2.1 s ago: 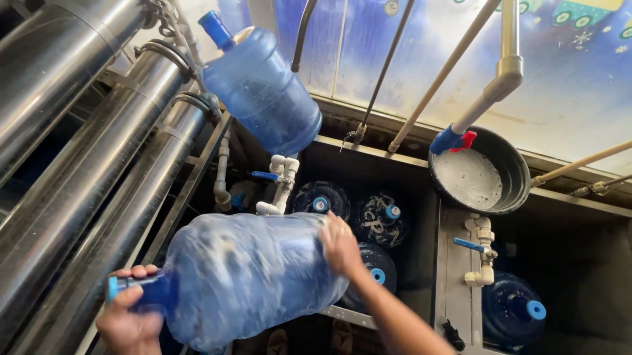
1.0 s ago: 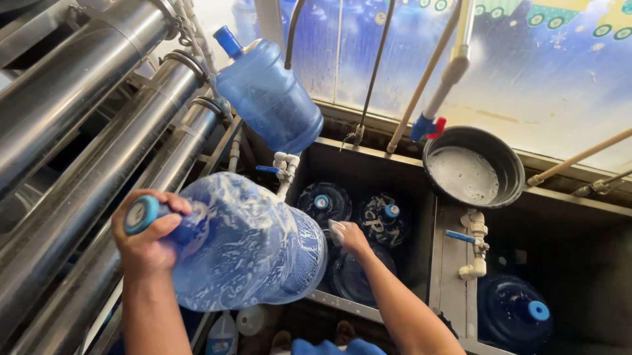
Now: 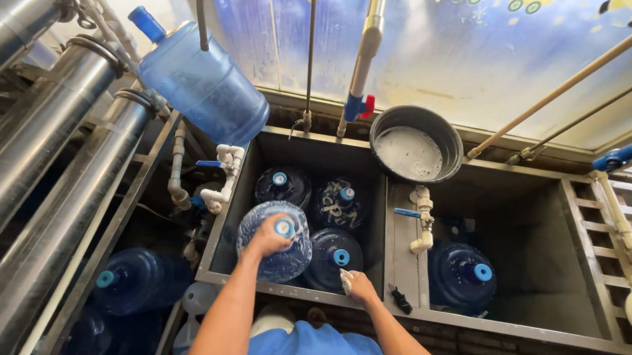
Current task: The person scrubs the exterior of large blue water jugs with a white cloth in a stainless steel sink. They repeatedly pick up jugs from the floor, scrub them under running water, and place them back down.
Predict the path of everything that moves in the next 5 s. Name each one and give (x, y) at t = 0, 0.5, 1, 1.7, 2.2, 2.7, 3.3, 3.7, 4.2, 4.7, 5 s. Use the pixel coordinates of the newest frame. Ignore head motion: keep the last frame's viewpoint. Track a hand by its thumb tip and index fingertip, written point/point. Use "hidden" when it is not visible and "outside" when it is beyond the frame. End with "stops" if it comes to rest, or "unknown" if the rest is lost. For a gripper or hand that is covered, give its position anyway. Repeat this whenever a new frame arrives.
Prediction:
large blue water jug: (333, 260) (333, 260) (330, 253) (335, 236) (292, 221) (256, 232) (218, 245) (207, 239) (208, 243) (205, 250) (188, 257)
white cloth: (347, 281) (346, 279) (351, 287) (412, 183) (403, 174) (311, 205) (294, 229) (247, 200) (234, 215) (264, 236) (244, 211)
left hand: (288, 242)/(290, 221) (272, 258)/(268, 241) (340, 269)/(344, 254) (334, 243)/(339, 227) (252, 215)/(233, 203) (197, 230)/(176, 221) (129, 245)/(107, 239) (146, 243)/(135, 232) (151, 246)/(137, 235) (115, 251)/(97, 247) (113, 279)/(102, 265)
right hand: (342, 275)/(345, 286) (345, 271)/(342, 276) (361, 279)/(351, 277) (412, 176)/(410, 175) (397, 176)/(406, 172) (308, 198)/(302, 200) (287, 221)/(292, 212) (240, 196)/(231, 185) (228, 198)/(227, 184) (264, 236)/(264, 224) (243, 205)/(237, 196)

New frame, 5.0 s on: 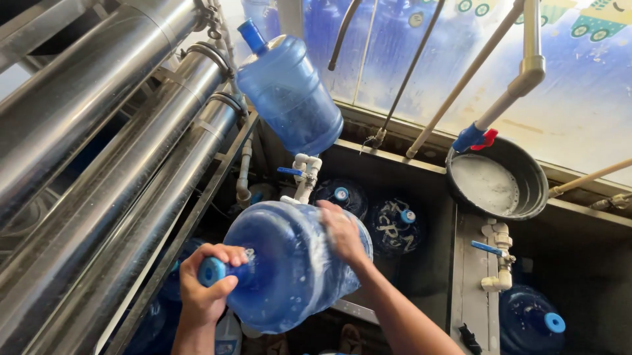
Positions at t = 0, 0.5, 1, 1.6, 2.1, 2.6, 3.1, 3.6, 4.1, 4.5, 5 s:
large blue water jug: (291, 264) (288, 264) (284, 263) (283, 265) (280, 267) (276, 264) (282, 268) (285, 260) (296, 263) (307, 276) (297, 266)
white cloth: (329, 222) (295, 246) (327, 255) (343, 259) (357, 254) (346, 247) (296, 229) (312, 251) (328, 246) (327, 200) (329, 226)
left hand: (234, 278)/(225, 263) (233, 277)/(222, 264) (202, 260)/(188, 258) (200, 271)/(187, 268) (197, 273)/(185, 268) (193, 281)/(184, 270) (197, 285)/(189, 274) (215, 272)/(205, 262) (267, 267)/(259, 254) (315, 280)/(315, 272) (304, 259)/(301, 253)
right hand: (331, 217)/(321, 206) (303, 235)/(293, 210) (320, 250)/(326, 229) (335, 261)/(324, 255) (348, 245)/(358, 228) (339, 242)/(343, 220) (285, 220)/(278, 208) (307, 255)/(316, 226) (317, 266)/(323, 228) (320, 218)/(322, 193) (324, 258)/(314, 229)

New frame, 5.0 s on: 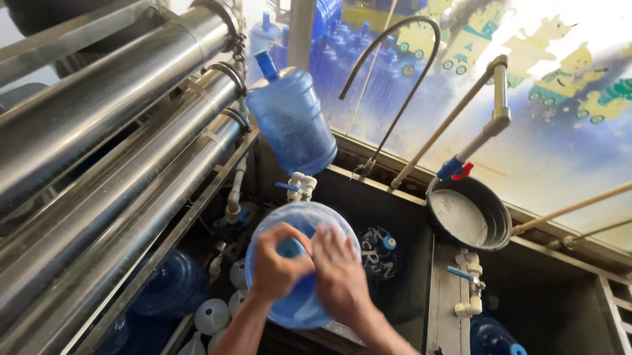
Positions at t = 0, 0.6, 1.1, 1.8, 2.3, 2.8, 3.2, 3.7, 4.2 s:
large blue water jug: (301, 264) (276, 273) (295, 267) (286, 270) (284, 265) (307, 262) (382, 255) (407, 283) (378, 295)
white cloth: (326, 237) hidden hidden hidden (282, 246) (350, 267) (405, 293) (427, 322) (416, 333)
left hand: (308, 259)/(307, 252) (187, 261)/(167, 272) (296, 266)/(291, 254) (269, 281)/(259, 266) (254, 257)/(242, 249) (298, 258)/(288, 248) (384, 240)/(382, 228) (417, 283)/(416, 271) (383, 306)/(385, 294)
right hand: (318, 267)/(312, 238) (306, 286)/(318, 260) (313, 213)/(305, 204) (326, 231)/(314, 219) (278, 267)/(268, 238) (352, 265)/(346, 253) (406, 287)/(400, 279) (433, 316)/(426, 310) (418, 328)/(417, 322)

